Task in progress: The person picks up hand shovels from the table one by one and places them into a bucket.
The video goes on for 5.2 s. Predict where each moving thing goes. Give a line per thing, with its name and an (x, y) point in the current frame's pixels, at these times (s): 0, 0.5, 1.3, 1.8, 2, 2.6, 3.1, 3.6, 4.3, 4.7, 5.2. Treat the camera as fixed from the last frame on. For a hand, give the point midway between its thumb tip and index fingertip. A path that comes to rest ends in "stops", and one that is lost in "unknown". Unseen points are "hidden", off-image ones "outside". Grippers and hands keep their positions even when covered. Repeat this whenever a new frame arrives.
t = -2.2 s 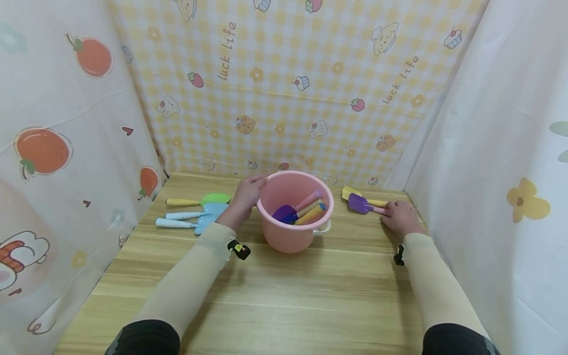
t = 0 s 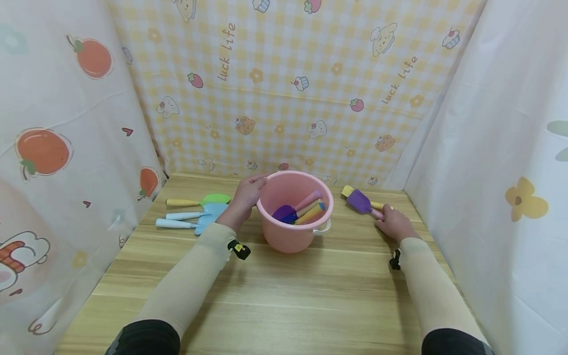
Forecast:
purple shovel with pink handle: (369, 208) (368, 207) (361, 199) (356, 193) (354, 191) (347, 184) (344, 180) (342, 179) (331, 182) (323, 189) (317, 196)
right hand: (377, 219) (375, 218) (368, 210) (363, 203) (362, 201) (355, 196) (352, 191) (351, 190) (342, 194) (336, 197) (330, 201)

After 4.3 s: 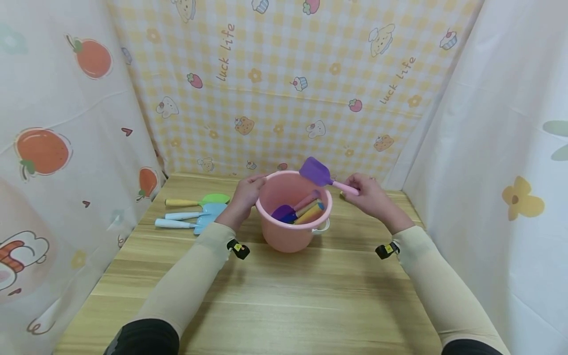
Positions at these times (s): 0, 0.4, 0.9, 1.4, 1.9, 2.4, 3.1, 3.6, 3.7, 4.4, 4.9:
purple shovel with pink handle: (330, 181) (322, 189) (316, 195) (314, 195) (309, 199) (301, 202) (292, 204) (291, 206) stops
right hand: (341, 193) (334, 196) (328, 201) (327, 200) (319, 200) (310, 200) (299, 198) (297, 200) (296, 200) (291, 202) (290, 202)

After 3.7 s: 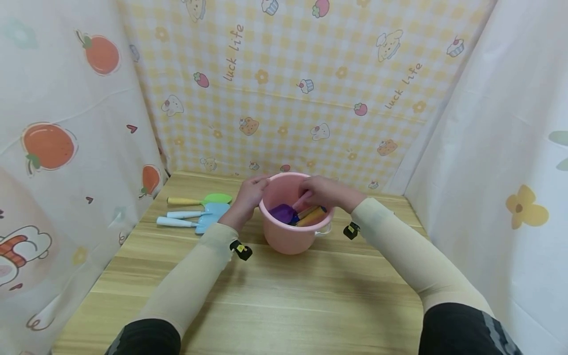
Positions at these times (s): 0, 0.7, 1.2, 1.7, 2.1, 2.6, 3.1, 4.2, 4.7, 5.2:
right hand: (299, 202) (294, 204) (293, 204) (295, 200) (295, 201) (297, 198) (319, 184) (370, 202) (367, 208) (367, 211)

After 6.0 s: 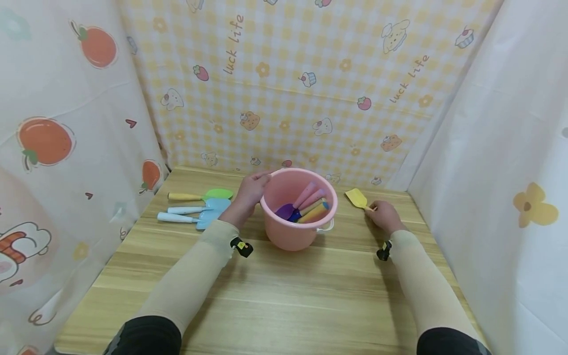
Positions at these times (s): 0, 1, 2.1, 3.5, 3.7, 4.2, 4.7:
yellow shovel with blue-tipped handle: (367, 207) (365, 206) (361, 197) (348, 181) (344, 181) (336, 182) (325, 185)
right hand: (366, 212) (365, 212) (362, 203) (352, 188) (349, 188) (341, 189) (329, 194)

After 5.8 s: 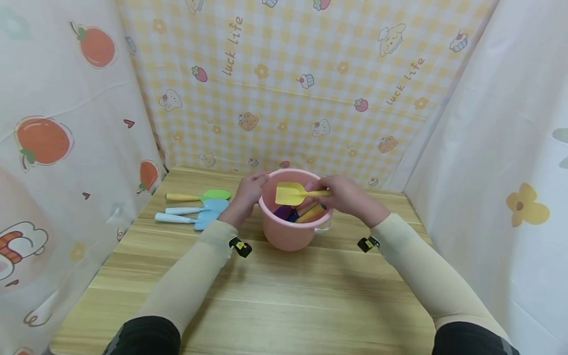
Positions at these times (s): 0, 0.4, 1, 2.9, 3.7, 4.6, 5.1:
yellow shovel with blue-tipped handle: (306, 194) (298, 198) (295, 201) (288, 202) stops
right hand: (311, 198) (301, 202) (299, 202) (287, 192) (285, 195) (290, 185) (305, 174)

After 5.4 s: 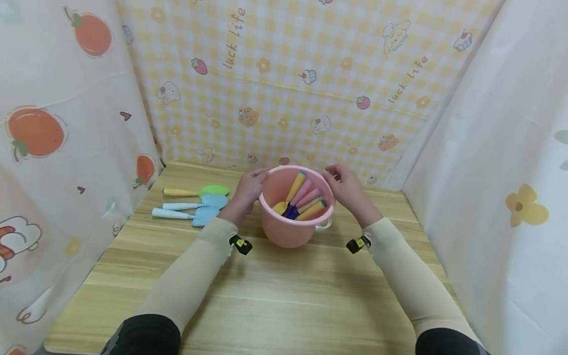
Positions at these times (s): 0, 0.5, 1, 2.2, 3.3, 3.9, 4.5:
left hand: (267, 170) (267, 169) (267, 170) (265, 171) (182, 209) (172, 218) (173, 223)

